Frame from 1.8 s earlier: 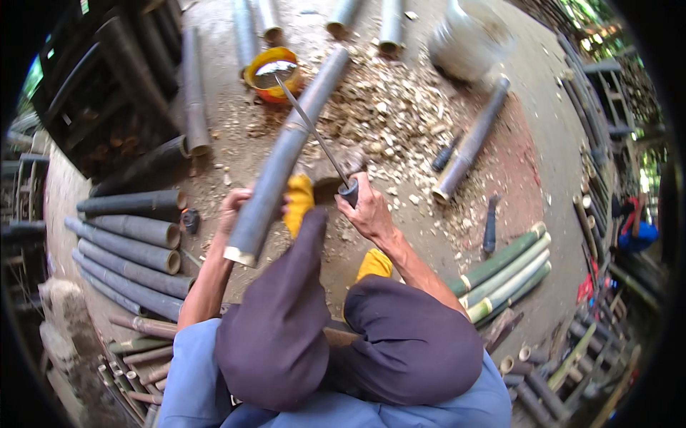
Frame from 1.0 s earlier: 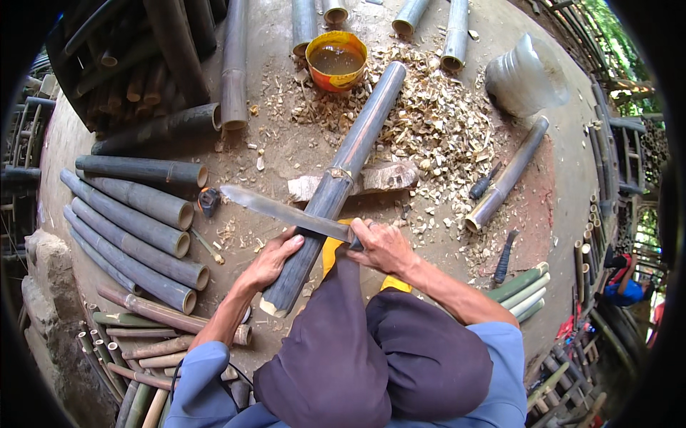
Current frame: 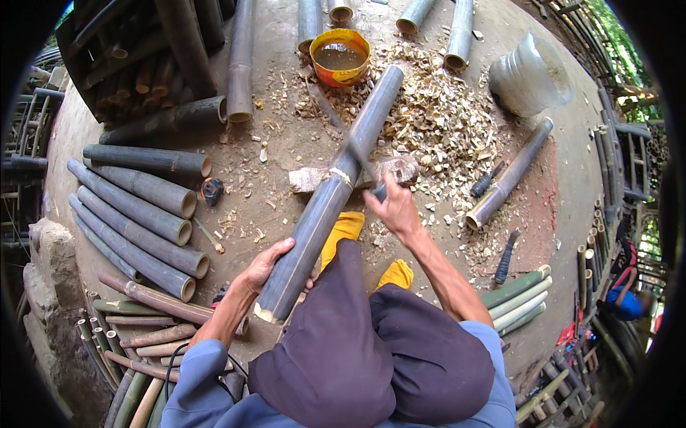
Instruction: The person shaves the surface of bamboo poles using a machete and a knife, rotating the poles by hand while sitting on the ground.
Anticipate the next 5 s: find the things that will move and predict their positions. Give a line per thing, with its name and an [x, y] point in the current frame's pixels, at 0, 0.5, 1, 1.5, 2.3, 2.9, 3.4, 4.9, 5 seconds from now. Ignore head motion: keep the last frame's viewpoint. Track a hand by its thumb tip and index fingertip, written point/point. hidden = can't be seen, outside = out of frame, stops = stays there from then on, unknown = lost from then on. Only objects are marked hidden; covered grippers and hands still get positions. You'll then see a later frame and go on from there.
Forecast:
machete: [346, 139] [350, 148] [329, 199] [287, 227] [289, 222] [296, 212] [282, 226] [345, 146] [314, 204]
dark bamboo pole with a middle node: [336, 187] [337, 191] [333, 196] [325, 198] [321, 199] [320, 199] [318, 199] [322, 191] [321, 195]
left hand: [287, 240]/[311, 255] [292, 254]/[309, 262] [291, 264]/[304, 259] [291, 261]/[308, 268] [286, 260]/[306, 264] [281, 262]/[304, 263] stops
right hand: [362, 204]/[377, 197] [358, 215]/[375, 200] [351, 225]/[366, 215] [347, 239]/[362, 226] [345, 237]/[357, 223] [343, 231]/[356, 219] [341, 234]/[357, 222] [350, 209]/[364, 199] [345, 225]/[359, 215]

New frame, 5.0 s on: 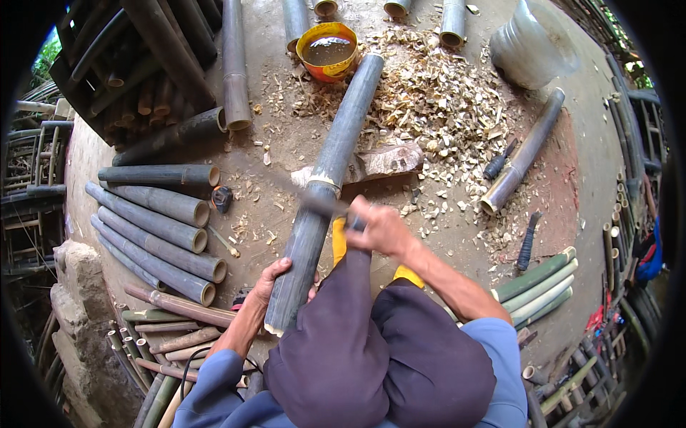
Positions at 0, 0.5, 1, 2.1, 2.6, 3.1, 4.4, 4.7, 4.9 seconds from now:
machete: [316, 200] [277, 244] [306, 181] [289, 212] [483, 147] [382, 148] [357, 110] [331, 137] [320, 140]
dark bamboo pole with a middle node: [322, 190] [322, 193] [323, 184] [325, 178] [328, 53] [261, 142] [319, 182] [311, 182] [313, 180]
left hand: [283, 262]/[313, 261] [278, 255]/[317, 256] [280, 238]/[322, 243] [292, 241]/[314, 249] [344, 183]/[309, 121] [197, 231]/[146, 143] [270, 282]/[217, 251] [270, 282]/[217, 255] [275, 285]/[215, 252]
right hand: [350, 219]/[364, 208] [341, 251]/[347, 232] [352, 224]/[366, 213] [350, 228]/[364, 214] [443, 184]/[448, 187] [382, 190]/[398, 171] [374, 171]/[392, 161] [371, 181]/[385, 169] [370, 178]/[382, 166]

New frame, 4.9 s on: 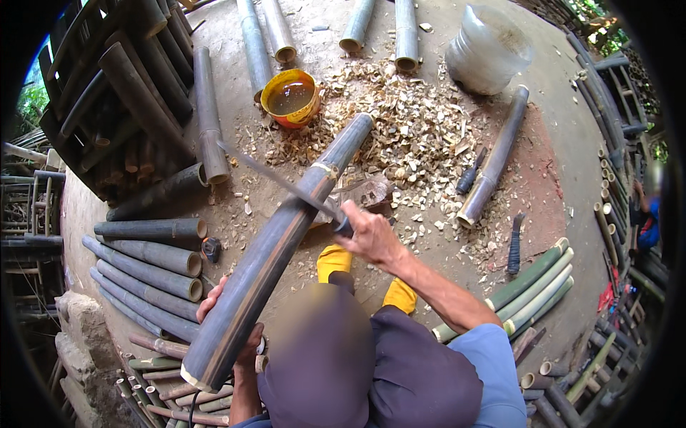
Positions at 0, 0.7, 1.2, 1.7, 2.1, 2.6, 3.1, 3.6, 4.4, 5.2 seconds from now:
machete: [295, 190] [298, 184] [367, 203] [370, 217] [370, 217] [370, 217] [370, 217] [374, 211] [387, 165] [379, 161]
dark bamboo pole with a middle node: [284, 230] [280, 222] [245, 153] [504, 179] [524, 186] [509, 155] stops
dark bamboo pole with a thin stripe: [149, 229] [149, 229] [149, 229] [149, 229] [149, 229] [149, 229] [154, 228] [197, 230] [241, 189] [247, 188]
left hand: [266, 325]/[210, 299] [246, 323]/[196, 294] [53, 224]/[72, 135] unknown
right hand: [344, 220]/[353, 207] [338, 225]/[349, 211] [370, 249]/[394, 223] [429, 248]/[450, 233] [487, 229]/[495, 237] [396, 255]/[406, 235] [398, 259]/[406, 248] [392, 253]/[400, 242] [385, 233]/[399, 215] [379, 224]/[388, 218]

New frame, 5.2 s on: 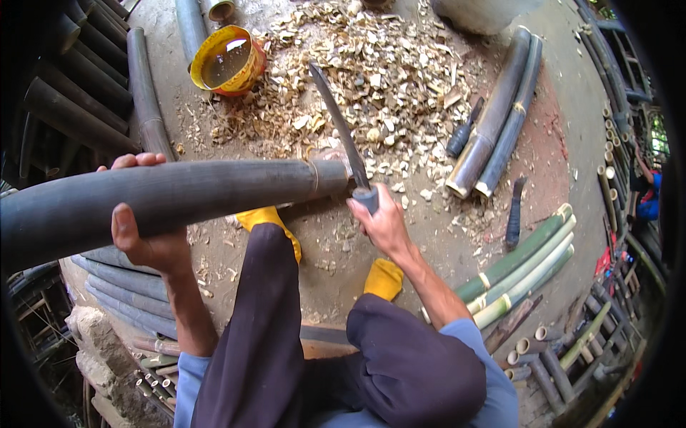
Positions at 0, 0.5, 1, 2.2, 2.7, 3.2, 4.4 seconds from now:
machete: [344, 134] [364, 116] [365, 111] [342, 125] [361, 156] [345, 134] [368, 159]
dark bamboo pole with a thin stripe: [182, 195] [183, 204] [185, 201] [181, 199] [186, 209] [191, 202] [190, 202]
left hand: [119, 214]/[110, 161] [125, 239]/[108, 169] [101, 220]/[107, 179] [84, 232]/[78, 178] [96, 263]/[81, 188] [89, 259]/[77, 199] [77, 252]/[72, 202]
right hand: [352, 208]/[365, 196] [352, 212]/[366, 200] [355, 209]/[380, 182] [355, 201]/[373, 183] [363, 203]/[376, 193] [358, 192]/[372, 184] [351, 195]/[367, 183]

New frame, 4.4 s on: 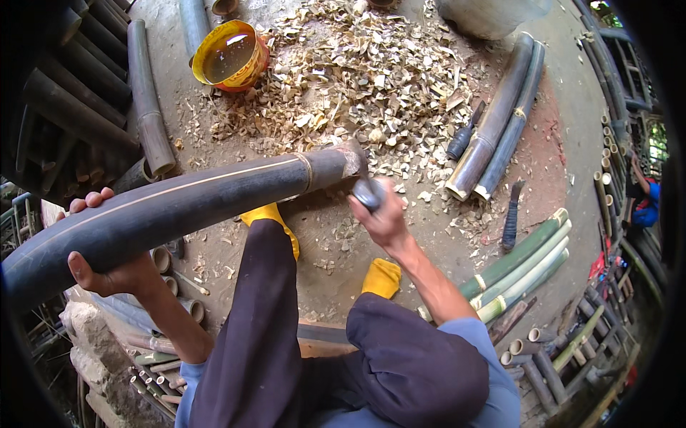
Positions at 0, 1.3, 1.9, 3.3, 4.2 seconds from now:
machete: [360, 160] [328, 135] [368, 119] [349, 163] [339, 131]
dark bamboo pole with a thin stripe: [182, 205] [183, 215] [192, 221] [244, 163] [146, 198]
left hand: [72, 261]/[66, 210] [67, 278]/[59, 225] [82, 316]/[53, 238] [209, 247]/[192, 213] [100, 203]/[108, 163]
right hand: [344, 196]/[359, 184] [343, 198]/[357, 187] [348, 199]/[361, 188] [357, 233]/[373, 217] [342, 228]/[364, 203]

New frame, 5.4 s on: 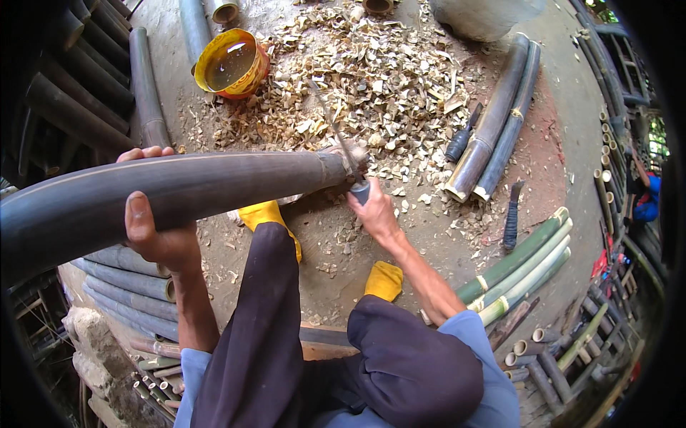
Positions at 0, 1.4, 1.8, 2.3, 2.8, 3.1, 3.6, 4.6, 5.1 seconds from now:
machete: [340, 139] [335, 138] [331, 136] [339, 136] [336, 139] [338, 135] [322, 138] [334, 110] [354, 152]
dark bamboo pole with a thin stripe: [188, 188] [182, 199] [185, 196] [187, 199] [175, 187] [182, 189] [179, 200] [176, 198] [182, 203]
left hand: [129, 205]/[132, 152] [117, 224]/[106, 176] [120, 220]/[120, 173] [125, 235]/[103, 175] [92, 202]/[104, 167] [96, 216]/[101, 170] [106, 245]/[88, 178] [84, 228]/[79, 185] [93, 266]/[73, 191]

